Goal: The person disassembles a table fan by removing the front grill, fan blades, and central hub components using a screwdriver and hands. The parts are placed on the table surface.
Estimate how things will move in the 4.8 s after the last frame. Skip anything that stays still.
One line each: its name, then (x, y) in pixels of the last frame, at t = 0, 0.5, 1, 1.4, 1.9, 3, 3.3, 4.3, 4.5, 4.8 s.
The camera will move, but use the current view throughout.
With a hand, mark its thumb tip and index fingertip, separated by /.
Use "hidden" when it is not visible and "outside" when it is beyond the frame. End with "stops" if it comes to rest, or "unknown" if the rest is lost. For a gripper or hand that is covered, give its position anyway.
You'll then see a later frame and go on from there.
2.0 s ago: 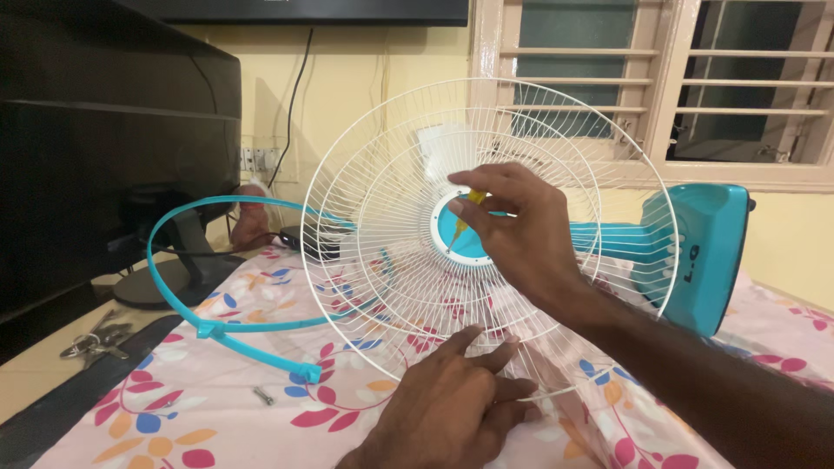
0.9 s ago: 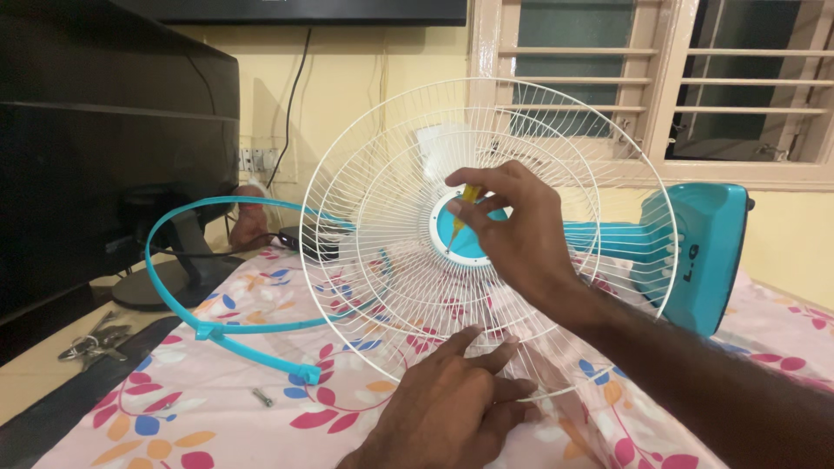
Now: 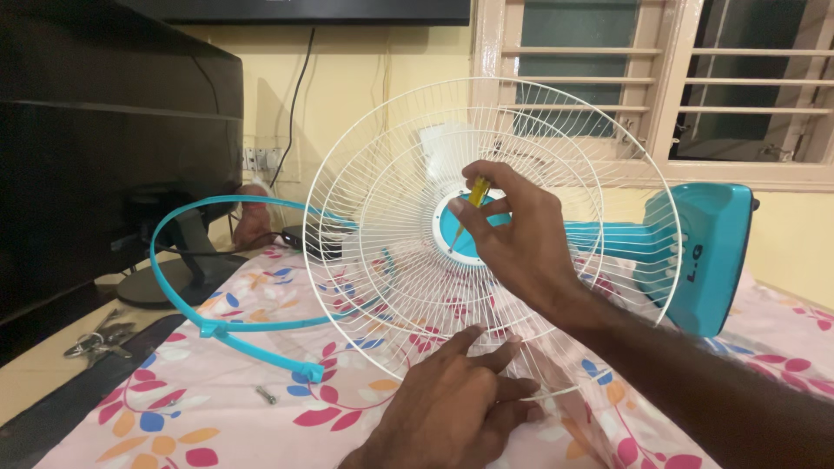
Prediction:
yellow screwdriver: (470, 208) (480, 215) (552, 202) (549, 197) (548, 201) (535, 195) (541, 195) (482, 181) (479, 191) (473, 190)
right hand: (458, 210)/(466, 181) (481, 214)/(473, 156) (559, 194)/(573, 164) (553, 187)/(561, 164) (549, 192)/(554, 165) (531, 183)/(527, 153) (537, 178)/(534, 152) (466, 197)/(464, 178) (465, 203)/(463, 191) (466, 198)/(466, 194)

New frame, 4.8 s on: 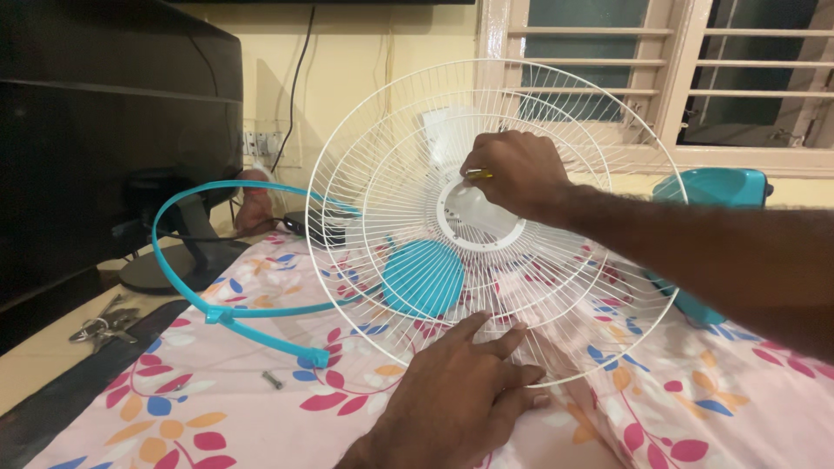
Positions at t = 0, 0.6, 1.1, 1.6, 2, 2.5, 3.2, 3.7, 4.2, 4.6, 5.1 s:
yellow screwdriver: (478, 175) (480, 183) (489, 209) (476, 212) (462, 224) (508, 181) (561, 170) (543, 188) (520, 203) (529, 201) (530, 204)
right hand: (471, 183)/(471, 179) (469, 194)/(476, 181) (465, 240)/(469, 232) (450, 243)/(468, 243) (448, 243)/(467, 234) (486, 209)/(492, 209) (531, 205)/(527, 200) (526, 218)/(522, 203) (521, 222)/(514, 211) (526, 221)/(513, 210) (538, 208)/(519, 210)

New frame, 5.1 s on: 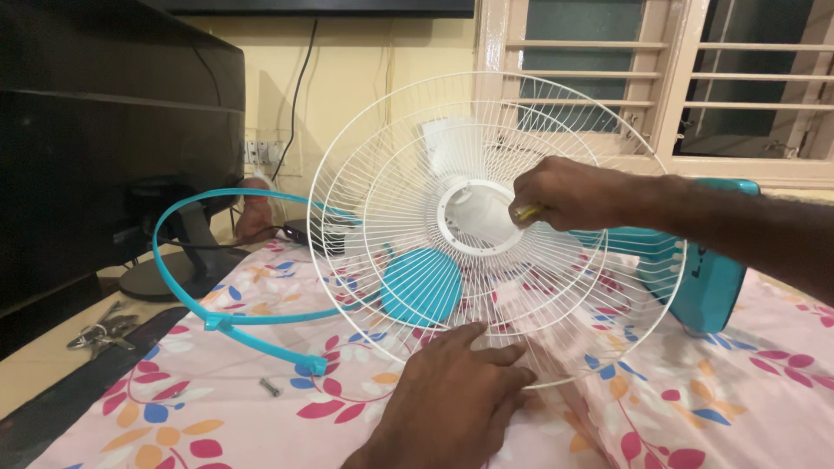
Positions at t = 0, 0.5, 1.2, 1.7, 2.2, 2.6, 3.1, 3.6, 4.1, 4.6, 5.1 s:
yellow screwdriver: (528, 212) (466, 200) (283, 342) (618, 235) (664, 303) (659, 305) (651, 307) (659, 307) (665, 309) (654, 307) (655, 306)
white wire front grill: (481, 219) (478, 217) (475, 216) (479, 214) (478, 215) (511, 184) (484, 203) (494, 200) (502, 197) (478, 216) (477, 219)
round teal center cap: (421, 287) (421, 287) (421, 287) (421, 287) (421, 287) (421, 287) (421, 287) (445, 292) (307, 284) (73, 375) (176, 381)
left hand: (518, 399)/(524, 386) (522, 397)/(521, 378) (512, 416)/(534, 395) (492, 397)/(542, 362) (506, 402)/(483, 355) (431, 323)/(358, 264) (406, 303)/(401, 288) (401, 299)/(391, 276) (285, 247)/(278, 246) (128, 300)/(123, 307) (162, 335)/(154, 335)
right hand: (536, 216)/(517, 218) (445, 243)/(442, 236) (277, 377)/(257, 357) (587, 254)/(600, 235) (607, 297)/(625, 329) (616, 317)/(605, 322) stops

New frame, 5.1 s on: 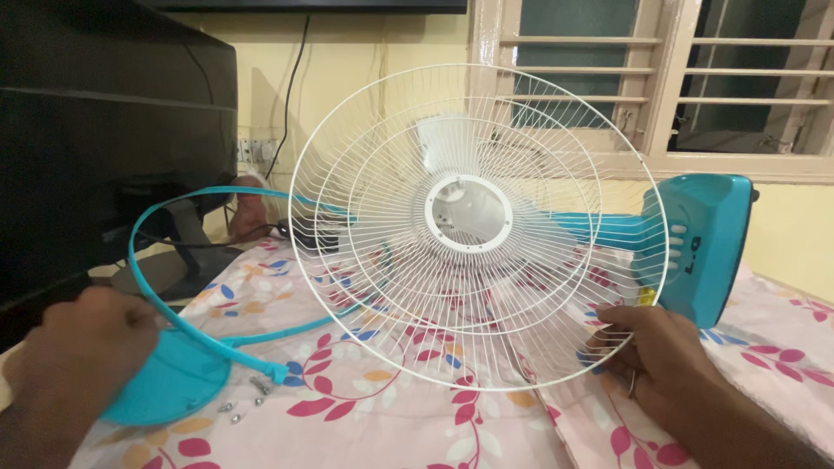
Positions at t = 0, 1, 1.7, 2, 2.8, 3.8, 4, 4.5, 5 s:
yellow screwdriver: (646, 300) (655, 301) (640, 237) (584, 241) (617, 253) (623, 281) (633, 289) (600, 275) hidden
white wire front grill: (469, 214) (478, 215) (463, 211) (467, 210) (449, 195) (336, 180) (316, 163) (331, 162) (315, 160)
translucent white fan blades: (451, 194) (451, 194) (451, 194) (451, 194) (451, 194) (451, 194) (451, 194) (451, 194) (469, 181)
left hand: (153, 332)/(145, 333) (352, 260)/(320, 250) (350, 300)/(278, 245) (346, 301)/(286, 245) (308, 285)/(264, 241) (212, 287)/(179, 275) (195, 279)/(147, 259) (199, 267)/(153, 247) (168, 258)/(120, 244)
right hand: (604, 312)/(600, 320) (613, 314)/(610, 320) (638, 257)/(654, 242) (553, 239)/(583, 229) (591, 272)/(591, 258) (602, 280)/(594, 296) (607, 270)/(598, 287) (535, 267)/(539, 274) (580, 247)/(568, 254)

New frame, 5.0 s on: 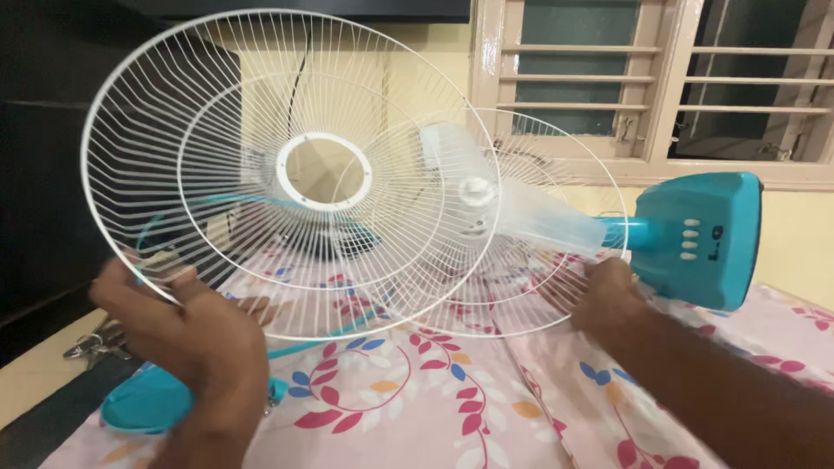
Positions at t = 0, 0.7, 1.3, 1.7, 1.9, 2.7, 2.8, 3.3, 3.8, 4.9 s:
yellow screwdriver: hidden hidden hidden hidden hidden hidden (619, 310) (634, 318) (650, 276) (688, 307)
white wire front grill: (323, 172) (168, 56) (325, 252) (314, 244) (324, 252) (342, 256) stops
teal table fan body with rear grill: (628, 233) (628, 227) (628, 225) (634, 227) (637, 226) (647, 229) (649, 233) (659, 235) (664, 230) (679, 237)
translucent white fan blades: (476, 193) (503, 178) (504, 178) (508, 185) (509, 184) (507, 193) (507, 199) (517, 192) (528, 158) (542, 180)
left hand: (178, 269)/(130, 256) (31, 180)/(20, 169) (168, 251)/(144, 225) (203, 243)/(163, 241) (229, 242)/(174, 255) (426, 252)/(390, 269) (413, 273)/(389, 274) (414, 291)/(383, 258) (437, 322)/(431, 307) (410, 301)/(412, 288)
right hand: (583, 256)/(571, 262) (613, 247)/(597, 253) (614, 252)/(597, 258) (617, 262)/(599, 267) (617, 267)/(598, 273) (608, 274)/(586, 273) (606, 280)/(584, 275) (614, 306)/(591, 286) (644, 261)/(617, 239) (704, 292)/(665, 276)

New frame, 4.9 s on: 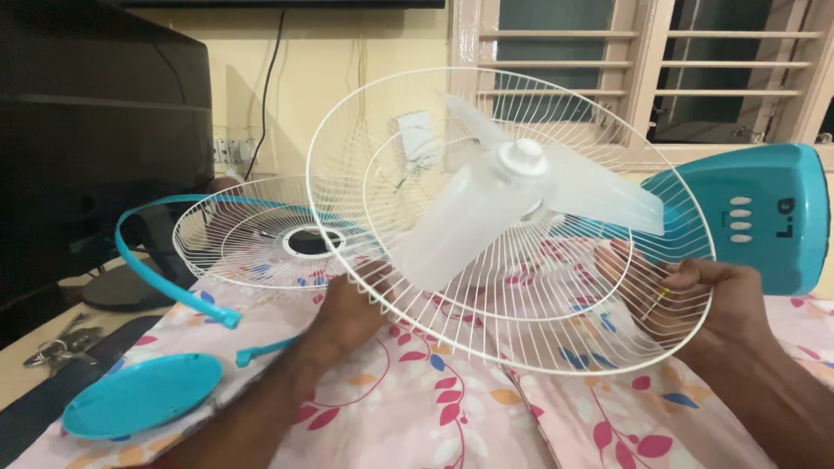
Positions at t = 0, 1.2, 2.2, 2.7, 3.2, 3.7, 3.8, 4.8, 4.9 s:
yellow screwdriver: (665, 292) (764, 250) (580, 382) (511, 400) (458, 362) (482, 402) stops
teal table fan body with rear grill: (649, 221) (645, 242) (648, 242) (649, 243) (649, 246) (649, 242) stops
translucent white fan blades: (520, 169) (487, 210) (486, 211) (486, 211) (486, 211) (486, 211) (486, 211) (478, 214) (477, 215)
left hand: (391, 295)/(393, 282) (325, 260)/(315, 230) (341, 281)/(350, 265) (343, 281)/(352, 269) (343, 284)/(353, 275) (347, 282)/(356, 270) (370, 277)/(371, 255) (450, 305)/(413, 231) (441, 302)/(407, 228)
right hand: (679, 276)/(642, 262) (724, 253)/(724, 258) (604, 296)/(598, 304) (572, 305)/(572, 303) (477, 383)/(469, 369) (531, 287)/(531, 286) (537, 261)/(534, 262) (469, 206)/(487, 193) (469, 207)/(487, 192)

